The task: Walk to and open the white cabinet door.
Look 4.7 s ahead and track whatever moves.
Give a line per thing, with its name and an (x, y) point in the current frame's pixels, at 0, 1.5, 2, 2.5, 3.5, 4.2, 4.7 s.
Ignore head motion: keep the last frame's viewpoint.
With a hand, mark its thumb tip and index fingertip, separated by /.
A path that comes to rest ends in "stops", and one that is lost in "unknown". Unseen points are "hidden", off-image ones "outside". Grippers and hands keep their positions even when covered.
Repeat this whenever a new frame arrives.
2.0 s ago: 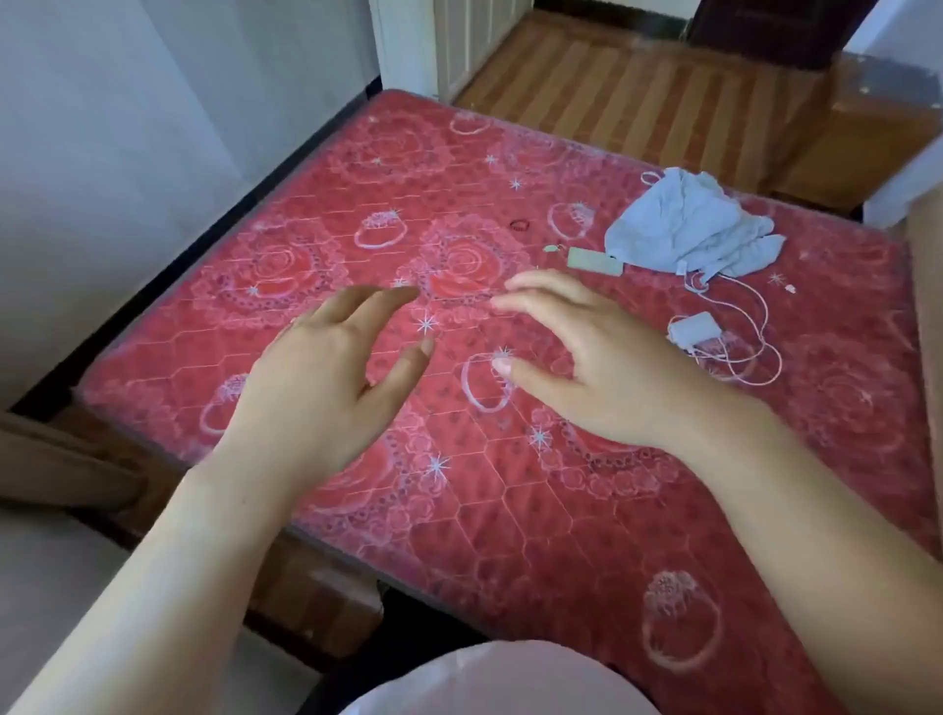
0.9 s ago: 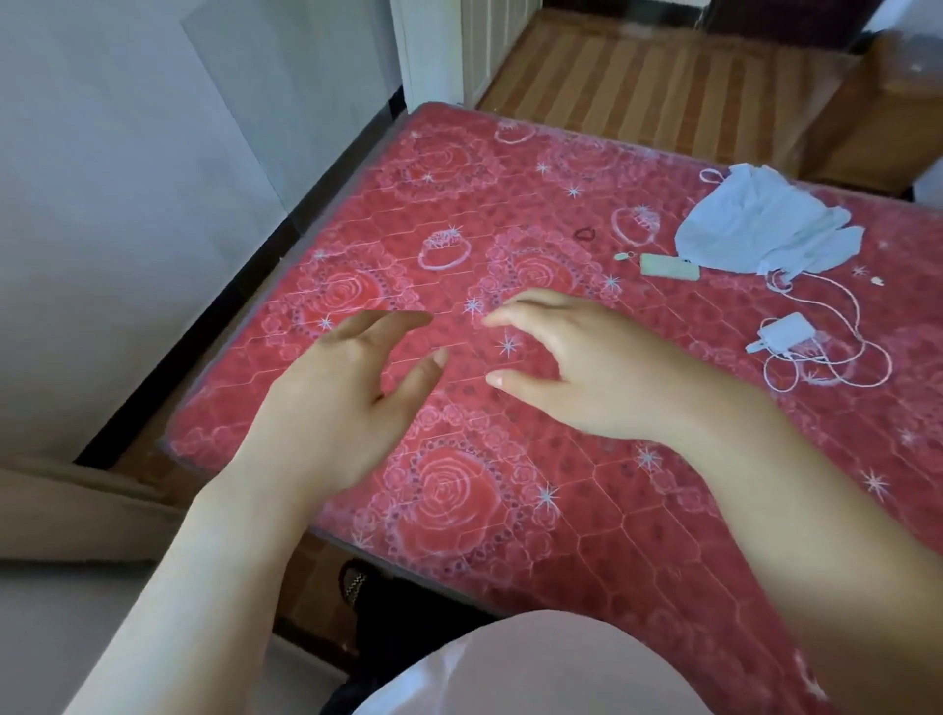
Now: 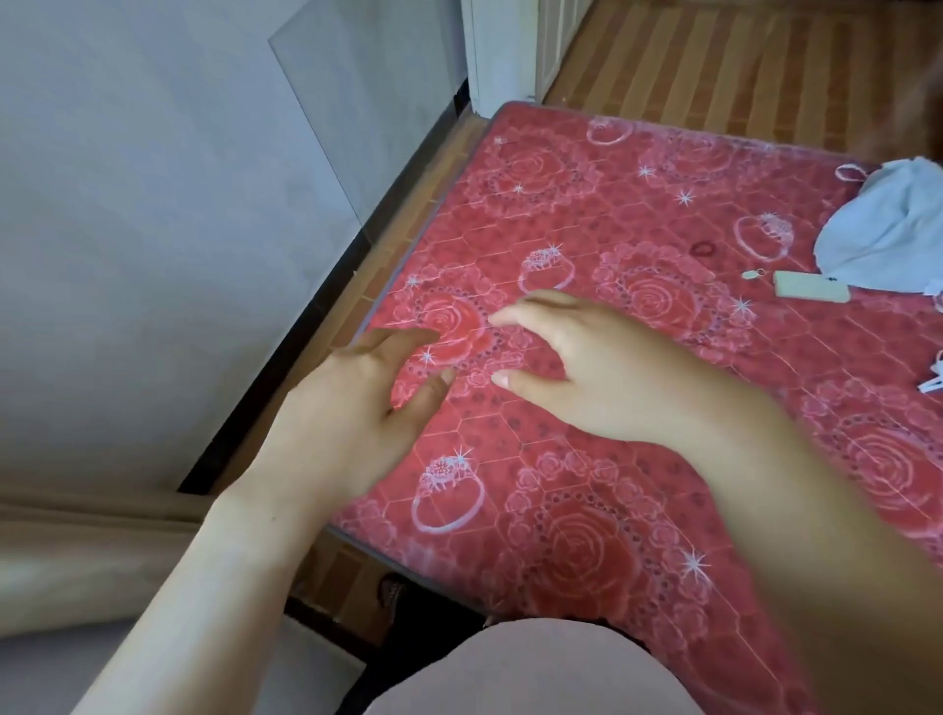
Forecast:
left hand: (455, 364)/(449, 329) (8, 195)/(57, 173) outside outside outside outside outside
right hand: (487, 368)/(478, 308) (17, 210)/(60, 181) outside/(3, 161) outside outside outside outside

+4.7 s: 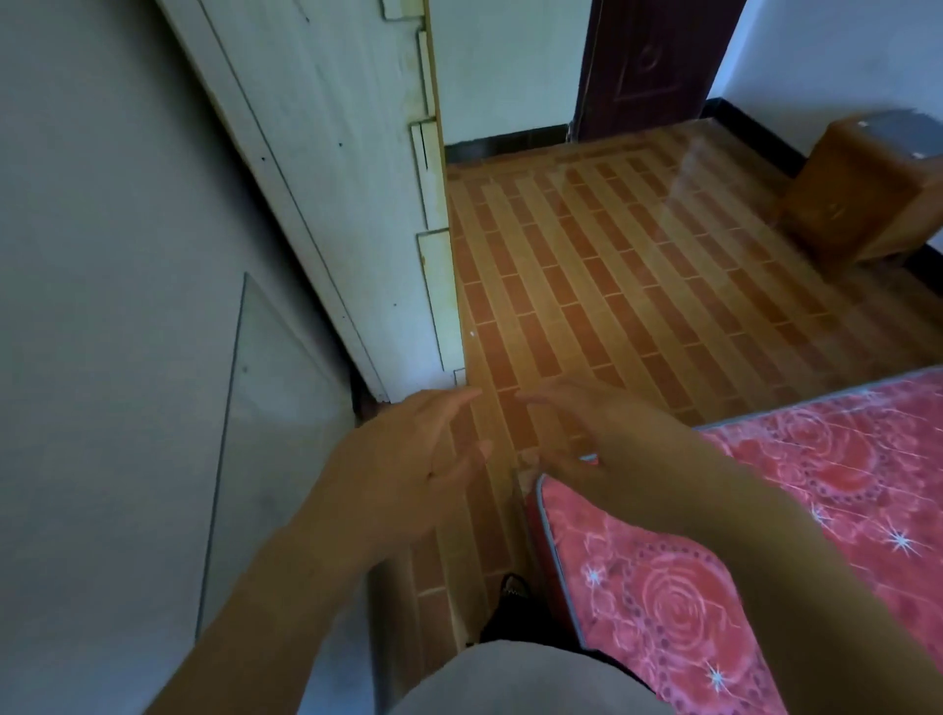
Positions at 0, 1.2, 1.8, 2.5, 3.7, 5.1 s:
left hand: (496, 439)/(487, 382) (534, 106)/(547, 96) (658, 33)/(664, 29) outside outside outside
right hand: (530, 445)/(507, 412) (542, 120)/(551, 100) (679, 37)/(685, 25) outside outside outside

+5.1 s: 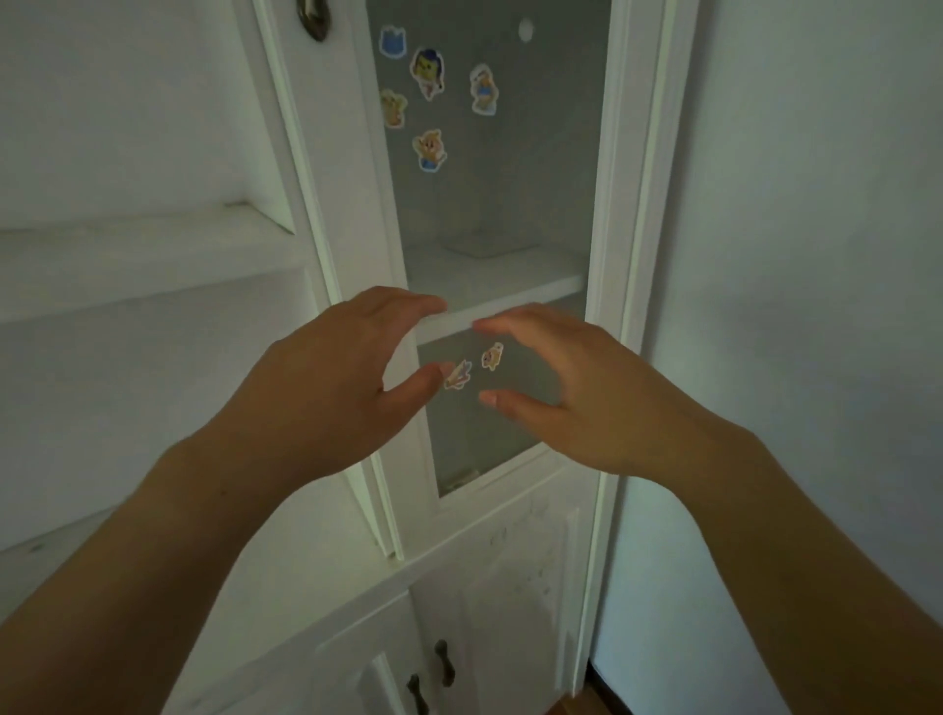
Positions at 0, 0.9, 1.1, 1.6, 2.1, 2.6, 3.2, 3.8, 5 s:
white glass-paneled cabinet door: (498, 177) (498, 177) (498, 177) (498, 177) outside outside outside outside outside
left hand: (454, 363)/(451, 295) (400, 211)/(373, 113) (362, 160)/(333, 54) (258, 27)/outside outside outside stops
right hand: (477, 386)/(462, 321) (445, 207)/(433, 125) (403, 147)/(395, 53) outside outside outside outside outside outside

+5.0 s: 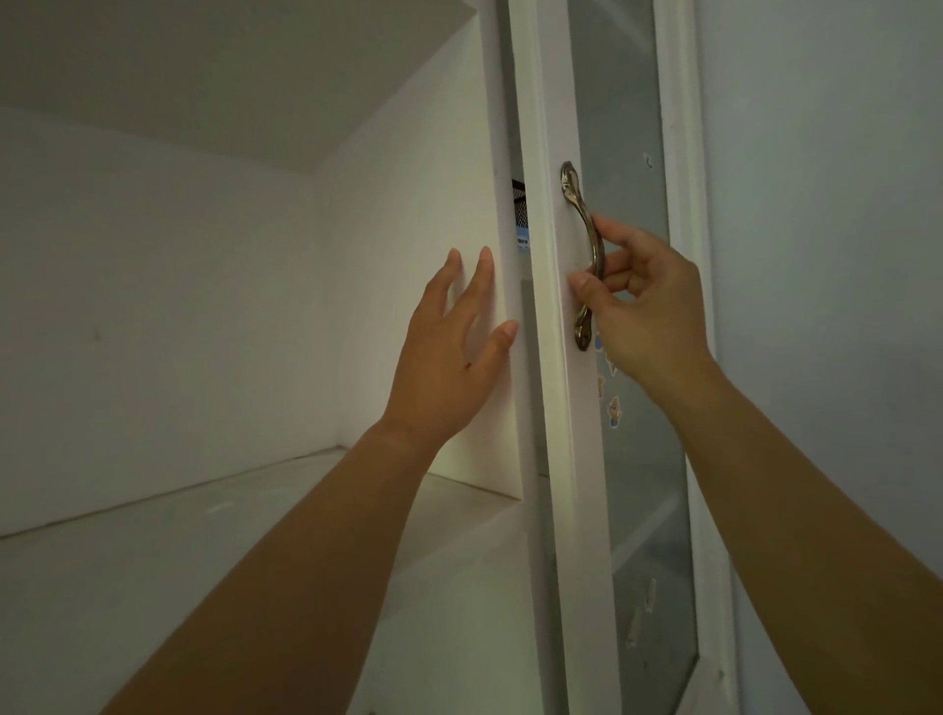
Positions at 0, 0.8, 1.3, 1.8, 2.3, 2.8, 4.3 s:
white glass-paneled cabinet door: (631, 295) (652, 303) (647, 299) (663, 279) (725, 274) (794, 295) (880, 283)
left hand: (512, 315)/(484, 246) (515, 318)/(482, 247) (594, 271)/(570, 190) (663, 235)/(639, 166) (789, 209)/(754, 132) outside/(904, 105) outside
right hand: (573, 267)/(590, 207) (643, 261)/(661, 192) (634, 258)/(654, 187) (685, 256)/(705, 181) (861, 391)/(863, 306) outside outside

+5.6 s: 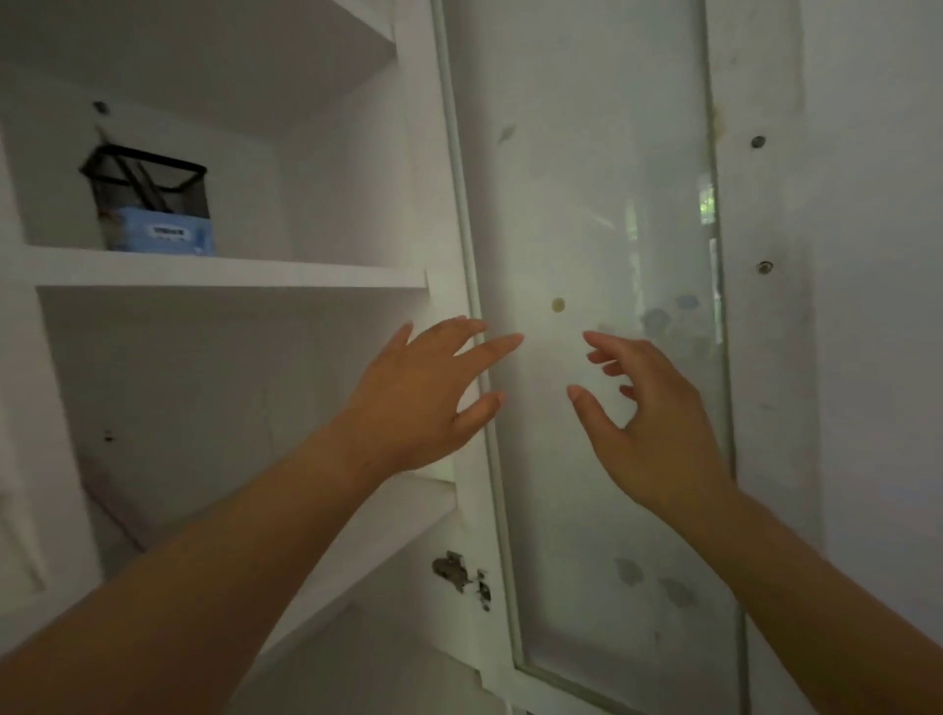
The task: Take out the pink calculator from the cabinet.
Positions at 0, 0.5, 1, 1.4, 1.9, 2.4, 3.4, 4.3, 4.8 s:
pink calculator: hidden hidden (353, 266) (353, 266) (347, 258) (367, 255) (385, 258) (478, 429) (615, 581)
left hand: (504, 388)/(517, 324) (331, 301)/(335, 249) (329, 261)/(307, 238) (322, 261)/(299, 248) (324, 261)/(302, 252) (325, 260)/(298, 272) (329, 255)/(302, 260) (372, 410)/(362, 378) (542, 546)/(525, 505)
right hand: (571, 386)/(583, 331) (394, 303)/(402, 265) (360, 253)/(360, 242) (345, 239)/(342, 232) (349, 242)/(360, 277) (375, 247)/(364, 244) (393, 264)/(381, 252) (499, 423)/(479, 408) (641, 579)/(620, 553)

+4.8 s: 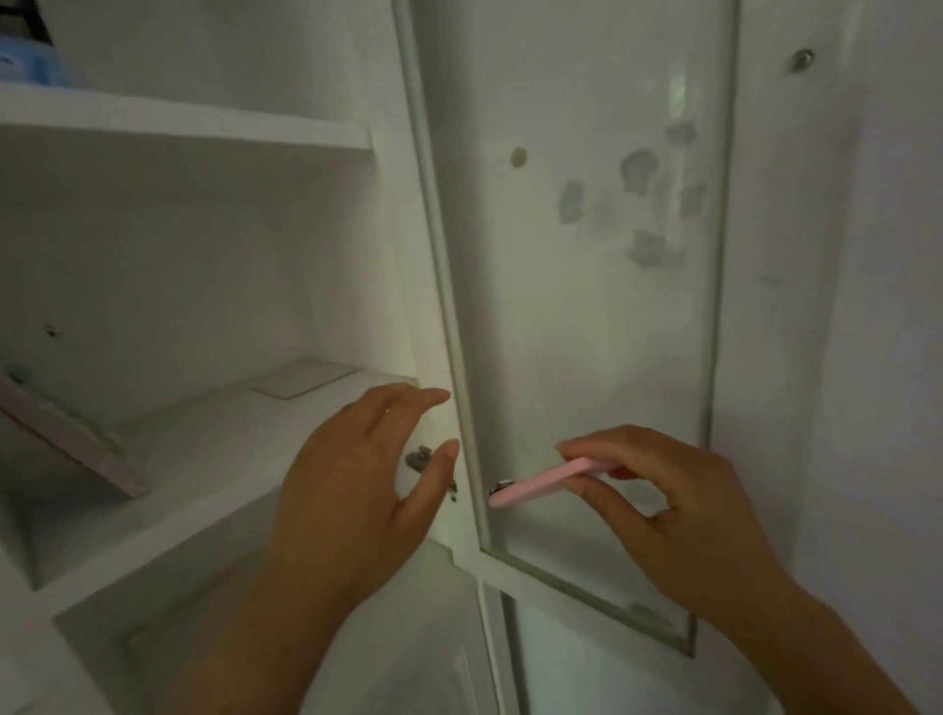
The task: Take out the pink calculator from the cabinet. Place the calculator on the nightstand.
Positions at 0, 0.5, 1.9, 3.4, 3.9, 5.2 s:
pink calculator: (545, 481) outside hidden hidden hidden hidden
left hand: (451, 442)/(448, 397) outside/(925, 657) unknown
right hand: (570, 479)/(552, 451) outside unknown

